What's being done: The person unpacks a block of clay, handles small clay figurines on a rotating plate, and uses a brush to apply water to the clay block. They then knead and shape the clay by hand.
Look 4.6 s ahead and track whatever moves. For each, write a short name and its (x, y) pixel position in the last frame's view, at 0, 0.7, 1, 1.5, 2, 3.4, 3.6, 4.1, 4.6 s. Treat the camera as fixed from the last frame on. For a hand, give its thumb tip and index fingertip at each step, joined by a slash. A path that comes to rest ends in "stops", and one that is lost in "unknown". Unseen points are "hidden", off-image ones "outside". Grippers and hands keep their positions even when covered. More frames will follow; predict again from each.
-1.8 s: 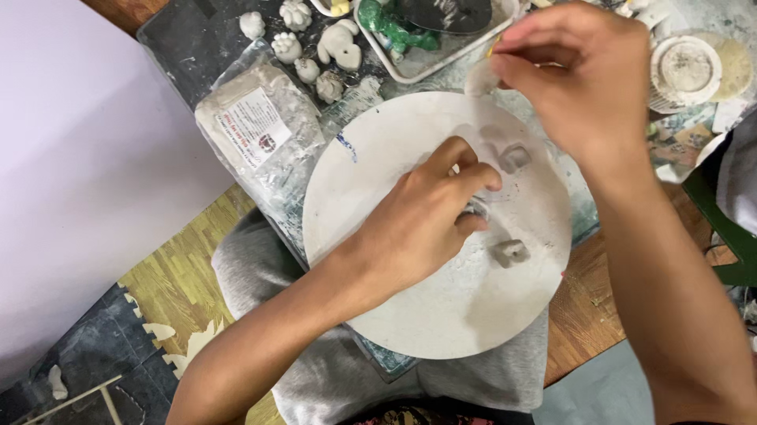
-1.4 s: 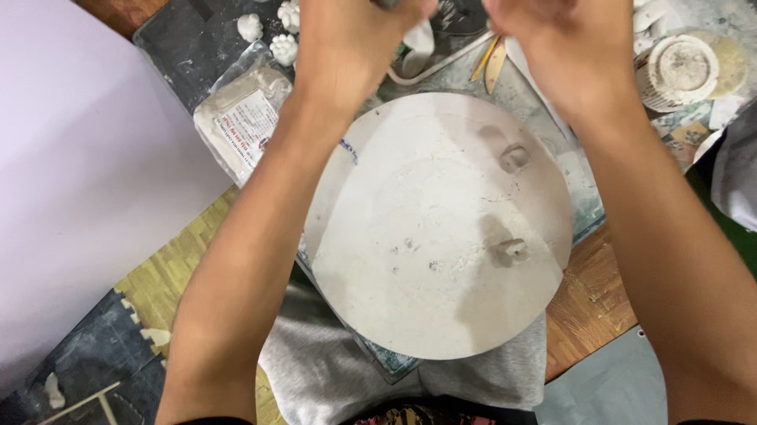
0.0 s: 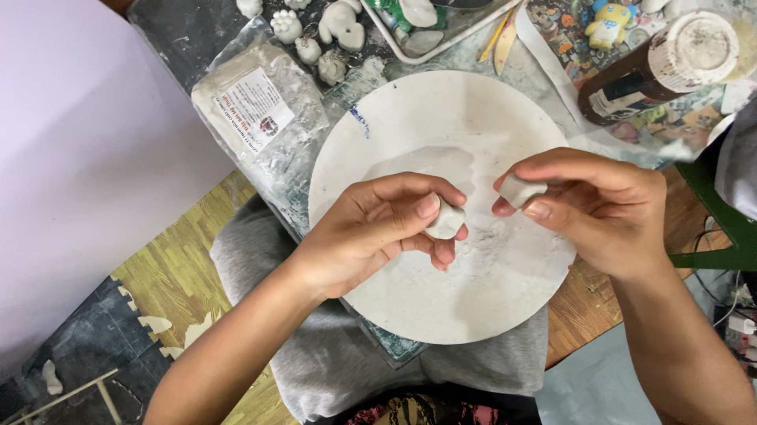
small grey clay cube: (520, 189) (474, 191) (455, 179) (402, 140) (317, 6) (299, 8) stops
small grey clay cube: (444, 218) (399, 214) (387, 206) (334, 187) (215, 21) (206, 31) stops
clay block in labelled plastic bag: (258, 109) (258, 109) (258, 109) (258, 109) (258, 109) (245, 107) (235, 106) (232, 109) (191, 100)
left hand: (427, 203)/(458, 201) (379, 190)/(422, 187) (372, 205)/(405, 184) (331, 189)/(348, 167) (245, 27)/outside (276, 132)/(242, 111) (256, 129)/(177, 98) (205, 134)/(212, 119) (174, 139)/(241, 88)
right hand: (530, 203)/(525, 170) (487, 199)/(464, 163) (461, 200)/(445, 161) (413, 156)/(396, 123) (314, 24)/outside (296, 94)/(285, 59) (255, 78)/(248, 39) (183, 52)/(207, 18) (233, 136)/(243, 112)

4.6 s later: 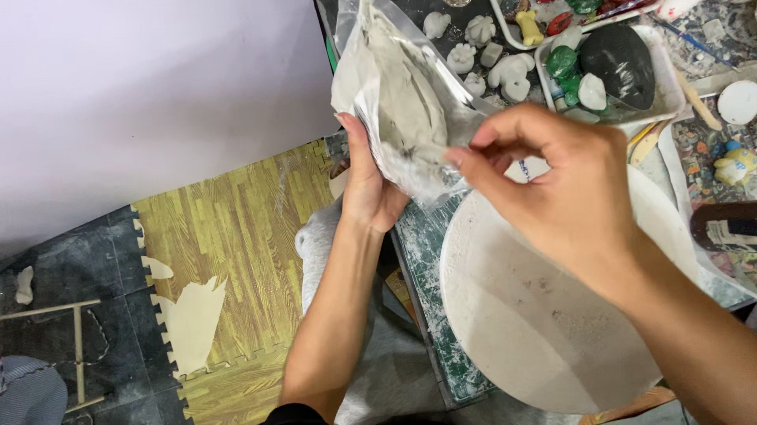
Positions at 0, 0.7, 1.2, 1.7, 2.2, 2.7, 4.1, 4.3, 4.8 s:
clay block in labelled plastic bag: (400, 100) (385, 115) (392, 115) (399, 102) (384, 99) (380, 97) (403, 136) (406, 140) (413, 120)
left hand: (341, 120)/(405, 97) (337, 135)/(388, 101) (338, 123)/(394, 95) (384, 138)/(404, 110) (392, 138)/(385, 109) (391, 135)/(374, 110) (341, 100)/(408, 86) (343, 98)/(415, 88) (341, 99)/(407, 80)
right hand: (448, 154)/(469, 138) (421, 167)/(442, 134) (422, 178)/(430, 150) (445, 160)/(450, 116) (437, 141)/(452, 94) (432, 137)/(456, 88) (412, 183)/(423, 156) (413, 191)/(424, 165) (433, 172)/(436, 131)

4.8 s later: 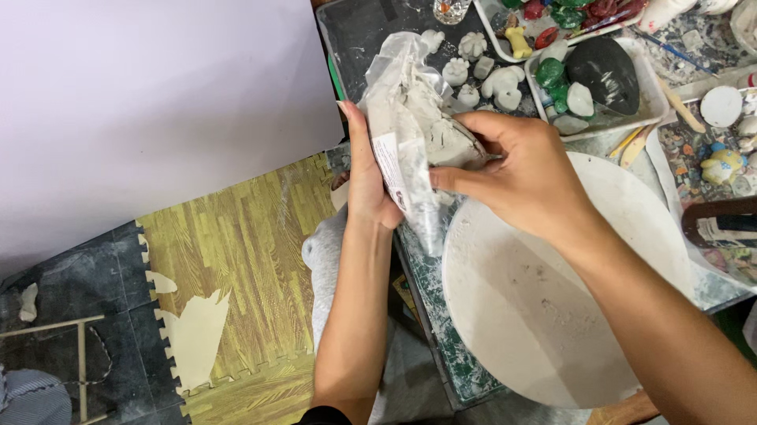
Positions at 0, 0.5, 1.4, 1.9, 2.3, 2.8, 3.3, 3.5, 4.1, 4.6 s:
clay block in labelled plastic bag: (412, 128) (392, 129) (400, 146) (395, 160) (398, 143) (414, 123) (439, 139) (461, 97) stops
rough lump of grey clay: hidden hidden hidden (440, 196) (454, 179) (562, 203) (610, 218) (615, 211) (590, 209) (480, 98)
left hand: (342, 109)/(404, 90) (310, 122)/(350, 92) (334, 97)/(397, 99) (369, 94)/(432, 118) (357, 94)/(428, 98) (373, 108)/(389, 111) (407, 136)/(394, 142) (419, 166)/(363, 123) (567, 305)/(618, 147) (505, 161)/(485, 46)
right hand: (433, 176)/(434, 138) (427, 178)/(440, 130) (423, 216)/(423, 176) (454, 221)/(438, 184) (456, 205)/(446, 177) (571, 197)/(543, 189) (598, 248)/(583, 205) (617, 239)/(593, 183) (588, 272)/(562, 190) (581, 205)/(553, 158)

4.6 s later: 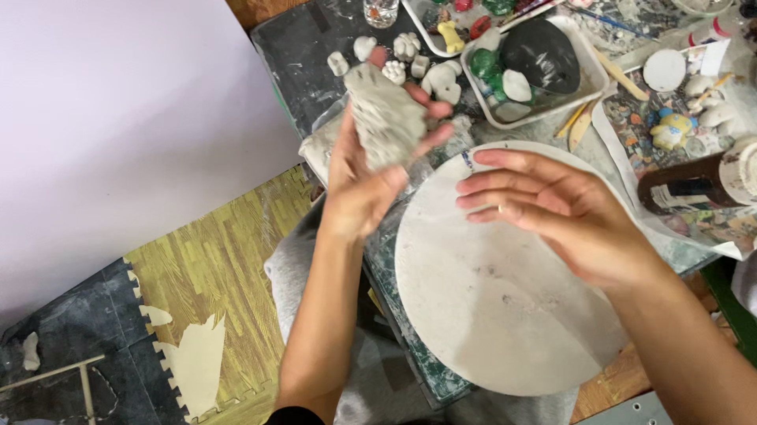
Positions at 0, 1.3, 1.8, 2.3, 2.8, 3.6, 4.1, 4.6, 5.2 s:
rough lump of grey clay: (384, 116) (341, 47) (358, 49) (365, 52) (364, 55) (352, 59) stops
left hand: (414, 177)/(384, 61) (335, 19)/(343, 6) (313, 11)/(363, 13) (303, 5)/(374, 13) (303, 9)/(373, 14) (311, 19)/(355, 24) (312, 21)/(354, 24) (309, 20)/(353, 22) (312, 21)/(360, 24)

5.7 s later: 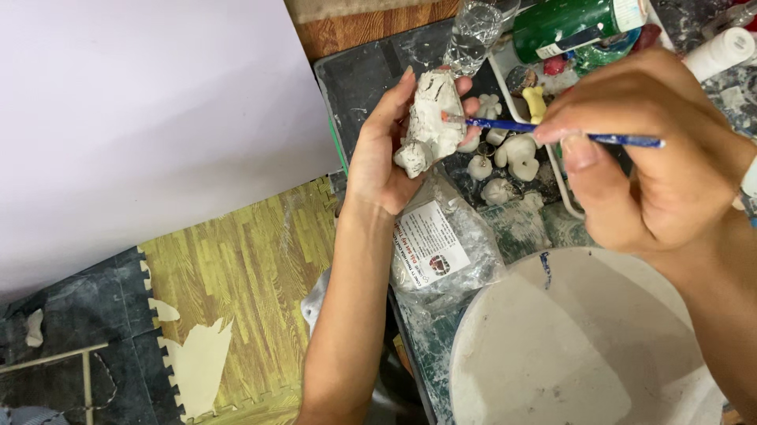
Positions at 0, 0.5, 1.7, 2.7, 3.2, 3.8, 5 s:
rough lump of grey clay: (433, 120) (430, 121) (422, 110) (422, 109) (415, 112) (413, 112) (423, 105)
blue paintbrush with orange bristles: (550, 130) (566, 134) hidden (495, 153) (486, 199) outside (582, 49)
left hand: (402, 74)/(449, 76) (409, 77)/(448, 75) (392, 75)/(437, 75) (386, 75)/(440, 72) (394, 93)/(431, 72) (387, 94)/(414, 78) (382, 74)/(424, 68)
right hand: (569, 128)/(560, 122) (609, 125)/(594, 119) outside (514, 166)/(506, 152) (497, 197)/(487, 186) outside (635, 24)/(613, 47)

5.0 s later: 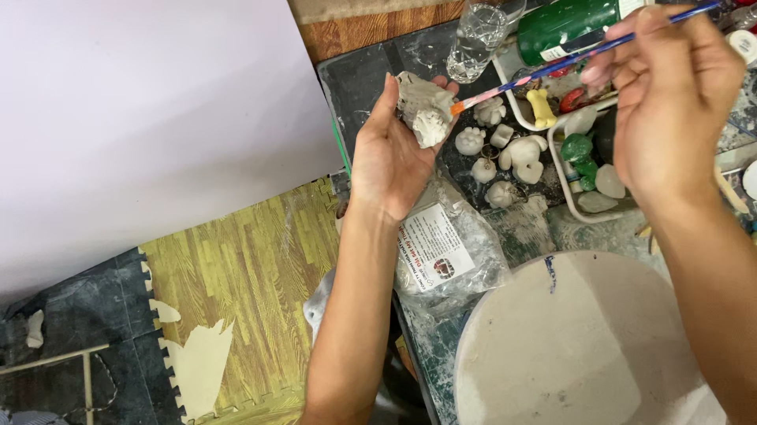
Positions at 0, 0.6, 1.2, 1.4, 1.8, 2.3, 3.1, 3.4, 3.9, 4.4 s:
blue paintbrush with orange bristles: (585, 54) (575, 54) (527, 10) outside outside (538, 123) (529, 5) (526, 4) (525, 6) (543, 83)
left hand: (383, 79)/(425, 73) (395, 77)/(436, 74) (388, 75)/(430, 73) (391, 75)/(432, 74) (401, 95)/(434, 86) (401, 102)/(437, 93) (397, 105)/(429, 93) (399, 105)/(431, 93) (396, 106)/(428, 93) (404, 107)/(440, 93)

